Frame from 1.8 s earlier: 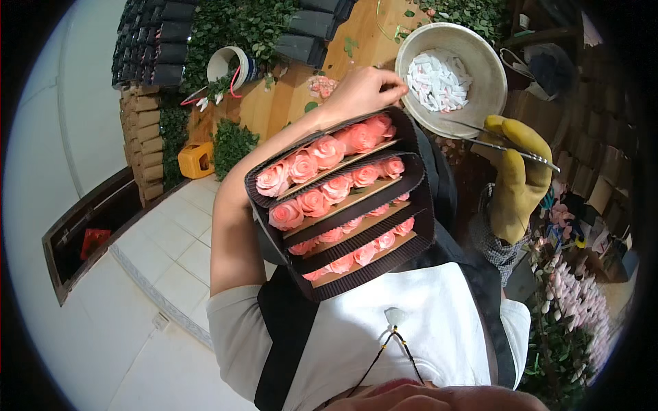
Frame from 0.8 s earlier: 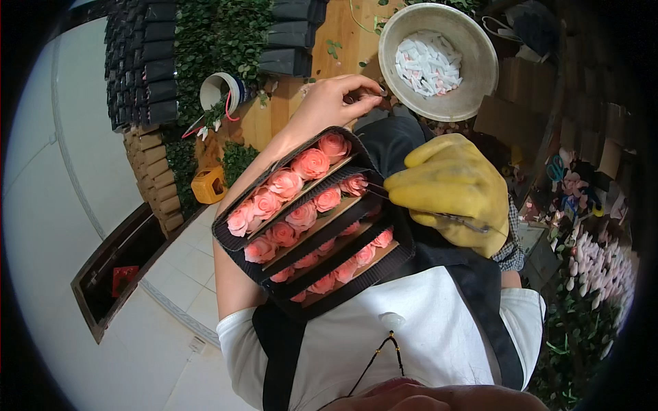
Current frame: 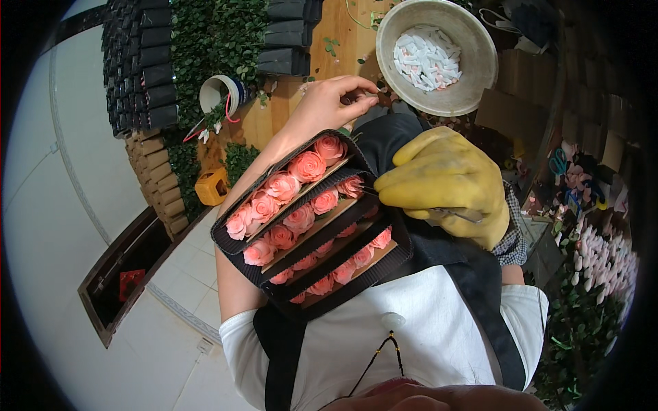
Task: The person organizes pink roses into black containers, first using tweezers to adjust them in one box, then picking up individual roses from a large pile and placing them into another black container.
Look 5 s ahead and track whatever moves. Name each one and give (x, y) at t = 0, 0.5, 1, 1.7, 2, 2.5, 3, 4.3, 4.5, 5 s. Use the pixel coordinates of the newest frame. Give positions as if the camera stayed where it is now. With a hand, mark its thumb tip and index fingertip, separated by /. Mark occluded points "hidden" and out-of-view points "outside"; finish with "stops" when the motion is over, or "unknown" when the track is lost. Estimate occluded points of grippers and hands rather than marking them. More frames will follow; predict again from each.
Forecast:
pink rose bouquet in black wrapping: (311, 224) (313, 228) (313, 228) (323, 235) (322, 238) (325, 235) (337, 234) (331, 233) stops
metal tweezers: (419, 203) (420, 208) (445, 192) (452, 176) (447, 193) (433, 224) (461, 239) hidden hidden (454, 223)
left hand: (372, 101)/(374, 90) (374, 105)/(377, 94) (376, 107)/(379, 95) (377, 108)/(385, 91) (391, 123)/(400, 97) (384, 120)/(390, 95) (392, 112)/(402, 89) (391, 115)/(400, 92) unknown
right hand: (400, 208)/(397, 179) (407, 211)/(400, 183) (464, 216)/(441, 186) (485, 178)/(468, 154) (450, 183)/(426, 189) (443, 230)/(426, 224) (446, 239)/(445, 221) unknown

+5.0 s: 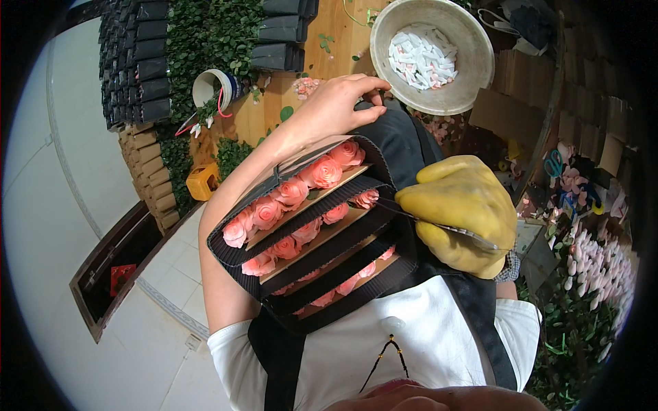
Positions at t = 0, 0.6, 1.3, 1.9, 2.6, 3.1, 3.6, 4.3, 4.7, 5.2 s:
pink rose bouquet in black wrapping: (314, 231) (313, 233) (309, 244) (310, 245) (310, 245) (310, 244) (307, 242) stops
metal tweezers: (440, 225) (444, 219) (437, 129) (425, 260) (436, 250) (439, 242) (442, 237) (432, 225) (434, 207) (424, 220)
left hand: (378, 109)/(387, 86) (378, 109)/(387, 87) (385, 119)/(385, 127) (379, 117)/(382, 114) (379, 123)/(383, 112) (384, 122)/(387, 112) (377, 120)/(381, 110) (381, 118)/(384, 105) unknown
right hand: (414, 226)/(407, 203) (413, 227)/(410, 202) (434, 143)/(434, 119) (419, 281)/(411, 251) (414, 271)/(396, 254) (423, 265)/(402, 250) (423, 248)/(401, 230) (424, 232)/(398, 213) (419, 223)/(393, 204) (419, 220)/(394, 197)

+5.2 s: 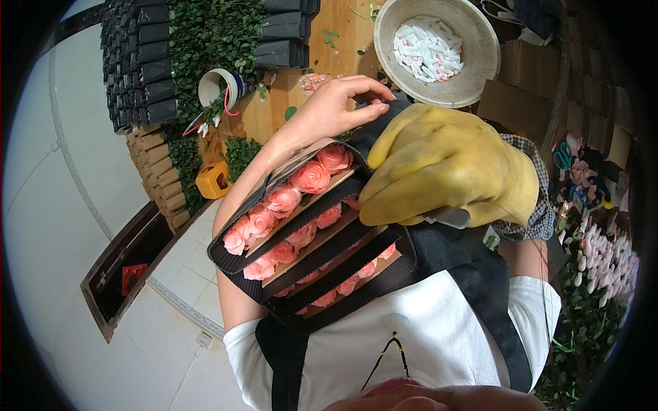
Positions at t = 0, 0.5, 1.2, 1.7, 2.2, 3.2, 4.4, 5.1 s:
pink rose bouquet in black wrapping: (313, 234) (315, 231) (326, 228) (342, 232) (342, 237) (344, 240) (339, 228) (289, 234)
metal tweezers: (427, 216) (457, 194) (439, 96) (474, 217) (472, 221) (462, 232) (517, 157) (430, 122)
left hand: (385, 109)/(387, 97) (382, 106)/(389, 95) (394, 102)/(395, 102) (394, 110)/(388, 106) (397, 116)/(394, 108) (405, 118)/(402, 109) (399, 108)/(396, 99) (345, 113)/(352, 95)
right hand: (422, 216)/(395, 192) (431, 205)/(404, 171) (446, 97)/(442, 77) (450, 228)/(456, 201) (444, 221)/(445, 205) (436, 222)/(444, 204) (545, 154)/(537, 141) (437, 113)/(424, 111)

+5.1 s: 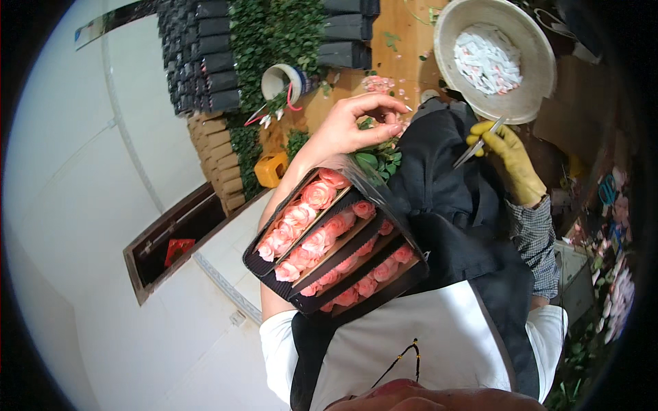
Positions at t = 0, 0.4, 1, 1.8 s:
pink rose bouquet in black wrapping: (335, 236) (325, 254) (342, 225) (387, 192)
metal tweezers: (480, 142) (502, 101) (465, 116) (460, 100)
left hand: (396, 130)/(404, 112) (365, 145)/(371, 124) (364, 104)/(356, 114) (371, 83)/(362, 81)
right hand: (487, 132)/(475, 130) (499, 104)/(494, 95) (468, 110)/(454, 92) (468, 93)/(448, 79)

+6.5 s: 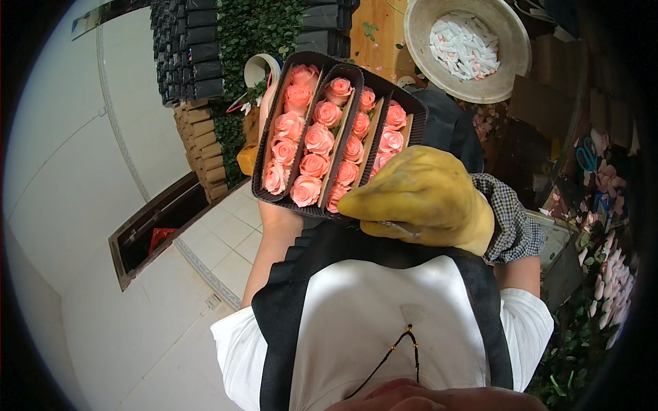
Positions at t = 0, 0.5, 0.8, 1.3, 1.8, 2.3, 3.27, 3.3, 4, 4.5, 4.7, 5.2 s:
metal tweezers: (380, 223) (391, 223) (510, 123) (416, 213) (398, 208) (393, 202) (426, 198) (416, 195) (384, 203) (508, 70) (467, 116) (435, 76)
right hand: (371, 224)/(354, 207) (384, 222)/(364, 205) (496, 125)/(493, 102) (412, 236)/(392, 206) (382, 221)/(361, 207) (384, 215)/(359, 200) (447, 223)/(417, 181) (425, 227)/(395, 186) (381, 216)/(358, 196) (522, 65)/(507, 47) (462, 119)/(458, 118) (427, 61)/(418, 69)

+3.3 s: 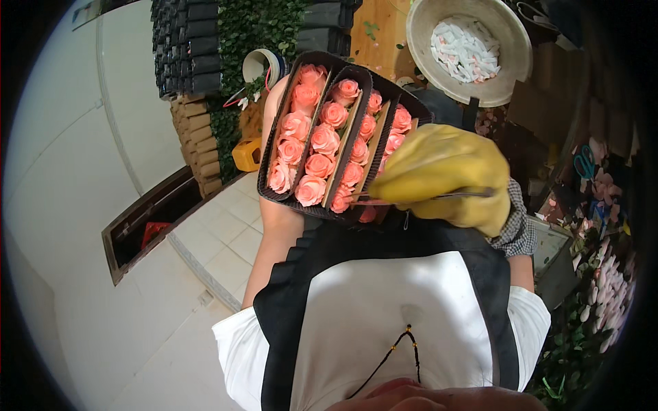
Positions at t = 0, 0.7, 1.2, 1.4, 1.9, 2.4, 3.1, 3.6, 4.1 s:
pink rose bouquet in black wrapping: hidden hidden hidden hidden hidden (378, 134) (304, 103) (247, 49) (293, 34)
metal tweezers: (422, 197) (388, 204) (512, 77) (467, 120) (437, 79) hidden hidden hidden hidden
right hand: (430, 229)/(402, 188) (385, 217)/(362, 196) (526, 74)/(512, 55) (463, 123)/(459, 122) (430, 64)/(421, 72) (373, 71)/(365, 78) (440, 78)/(437, 80) (353, 26)/(356, 27) (333, 15)/(336, 13)

